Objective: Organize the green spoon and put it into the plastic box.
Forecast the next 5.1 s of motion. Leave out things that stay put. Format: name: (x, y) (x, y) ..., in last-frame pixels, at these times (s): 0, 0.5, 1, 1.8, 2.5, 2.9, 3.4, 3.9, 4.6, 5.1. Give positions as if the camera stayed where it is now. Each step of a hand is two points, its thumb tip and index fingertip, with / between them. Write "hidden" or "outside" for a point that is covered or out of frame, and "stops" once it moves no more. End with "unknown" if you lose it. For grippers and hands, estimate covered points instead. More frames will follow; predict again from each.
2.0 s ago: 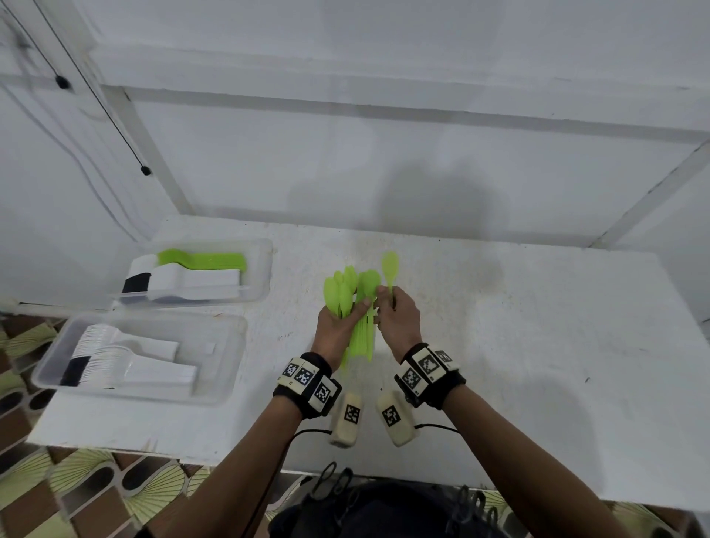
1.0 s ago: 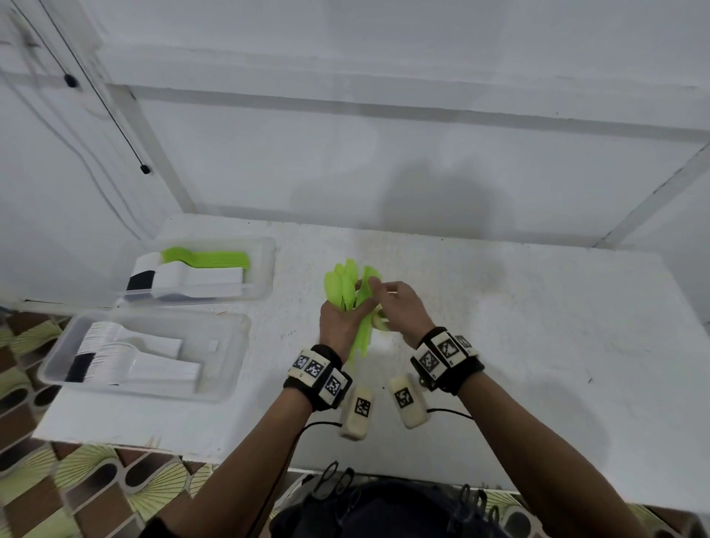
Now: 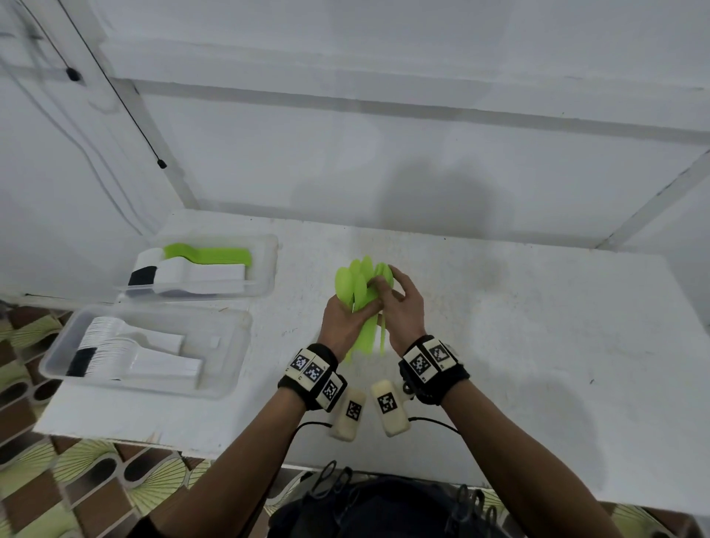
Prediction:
bunch of green plastic spoons: (365, 302) (372, 309) (380, 305) (367, 312) (358, 313) (366, 314) (380, 314) (363, 320) (351, 320) (328, 335)
left hand: (381, 299)/(377, 286) (373, 294)/(381, 289) (372, 317)/(372, 307) (364, 299)/(374, 307) (353, 289)/(351, 308) (360, 303)/(363, 323) (340, 297)/(333, 309) (349, 313)/(359, 318) (310, 301)/(326, 317) (322, 312)/(334, 299)
right hand: (373, 274)/(380, 268) (393, 272)/(399, 267) (370, 278)/(383, 275) (371, 280)/(387, 279) (353, 285)/(358, 282) (366, 279)/(373, 271) (380, 274)/(388, 269) (357, 287)/(367, 286) (340, 287)/(349, 274) (329, 287)/(336, 282)

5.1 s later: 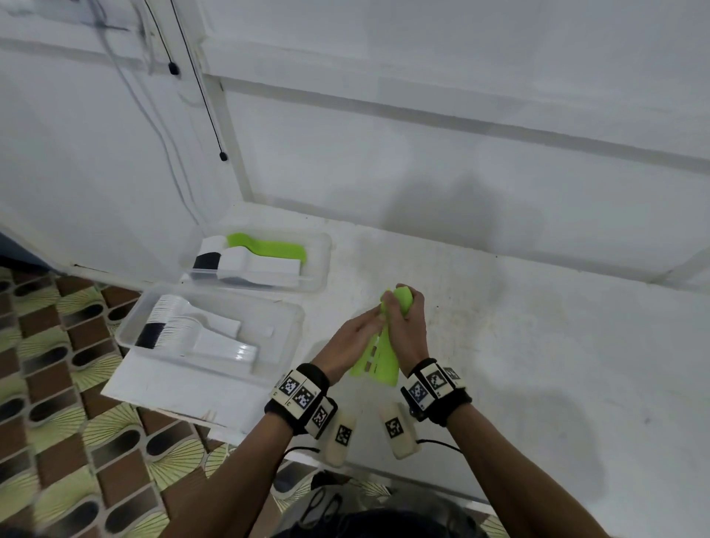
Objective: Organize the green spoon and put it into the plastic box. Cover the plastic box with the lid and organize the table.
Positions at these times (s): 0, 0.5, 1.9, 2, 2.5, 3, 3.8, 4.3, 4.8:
bunch of green plastic spoons: (385, 338) (373, 319) (268, 296) (275, 300) (281, 303) (266, 299) (394, 326) stops
clear plastic box with forks: (210, 329) (210, 329) (210, 329) (210, 329) (210, 329) (210, 329) (215, 326) (220, 338) (343, 354)
clear plastic lid: hidden hidden hidden hidden hidden hidden (225, 322) (229, 319) (357, 319)
left hand: (383, 315)/(393, 304) (420, 366)/(394, 299) (195, 379)/(196, 327) (187, 376)/(195, 335) (186, 383)/(182, 334) (190, 370)/(192, 331) (140, 303)/(160, 294) (149, 294)/(152, 285) (256, 318)/(266, 312)
right hand: (389, 292)/(395, 288) (383, 294)/(398, 287) (210, 327)/(222, 289) (223, 348)/(232, 306) (217, 323)/(226, 316) (212, 335)/(205, 328) (241, 377)/(265, 288) (243, 398)/(285, 298) (381, 412)/(421, 321)

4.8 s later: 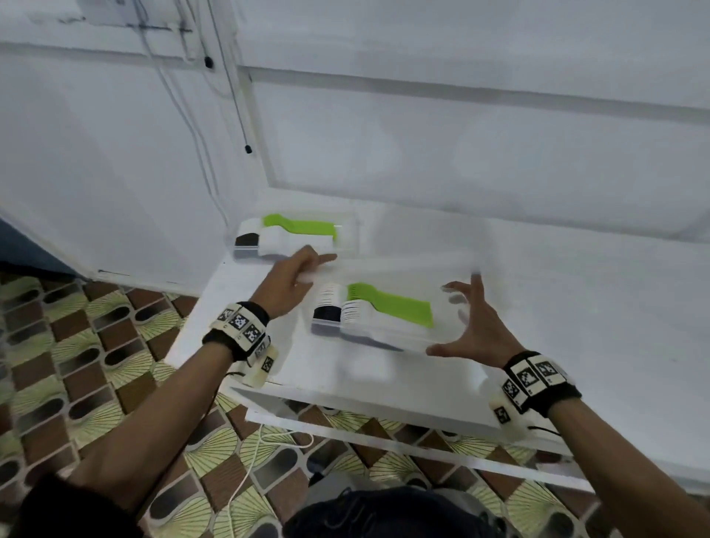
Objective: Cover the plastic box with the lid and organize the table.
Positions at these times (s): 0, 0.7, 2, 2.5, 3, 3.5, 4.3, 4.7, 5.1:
clear plastic box with forks: (383, 312) (466, 317) (448, 314) (451, 326) stops
clear plastic box with spoons: (294, 235) (294, 235) (294, 235) (294, 235) (294, 235) (289, 234) (316, 217) (385, 225) (449, 251)
clear plastic lid: (394, 280) (462, 309) (448, 305) (452, 320) stops
clear plastic lid: hidden hidden hidden hidden hidden (276, 207) (306, 185) (382, 189) (470, 205)
left hand: (303, 282)/(314, 272) (383, 336)/(414, 298) (414, 339)/(418, 266) (414, 329)/(416, 258) (272, 240)/(267, 190) (234, 217)/(246, 210) (261, 170)/(272, 168) (321, 191)/(334, 149) (427, 248)/(418, 200)
right hand: (427, 353)/(455, 276) (561, 342)/(553, 281) (514, 352)/(504, 278) (488, 321)/(486, 252) (328, 259)/(333, 191) (328, 252)/(326, 182) (355, 241)/(377, 163) (431, 252)/(447, 180) (498, 272)/(504, 216)

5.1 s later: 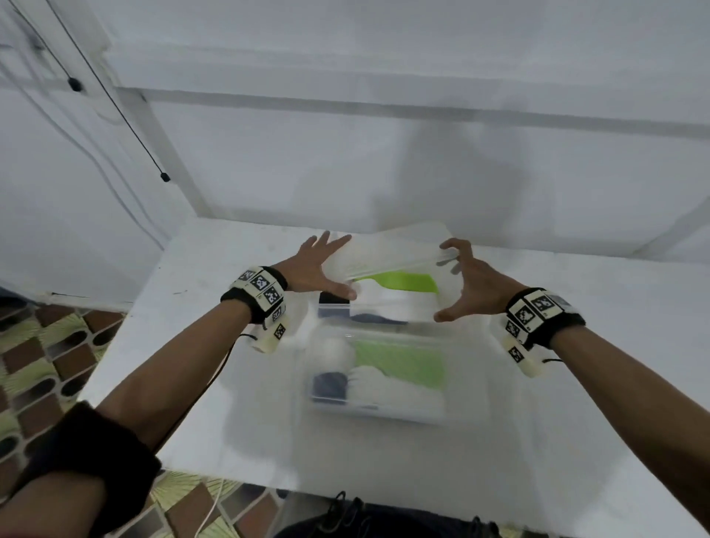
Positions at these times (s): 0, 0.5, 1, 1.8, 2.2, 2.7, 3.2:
clear plastic box with forks: (393, 377) (393, 377) (393, 377) (393, 377) (393, 377) (393, 377) (396, 362)
clear plastic box with spoons: (383, 295) (390, 303) (390, 303) (388, 301) (389, 296) (401, 300) (401, 300)
clear plastic lid: (390, 254) (406, 273) (392, 291) (390, 293) (390, 289) (401, 293) (401, 293)
left hand: (353, 297)/(347, 235) (360, 311)/(366, 249) (344, 328)/(363, 264) (325, 311)/(344, 263) (325, 309)/(330, 259) (345, 367)/(340, 294) (332, 403)/(351, 297)
right hand: (435, 322)/(443, 252) (438, 295)/(446, 264) (441, 337)/(426, 264) (439, 334)/(426, 269) (435, 326)/(427, 266) (452, 387)/(457, 298) (457, 416)/(451, 306)

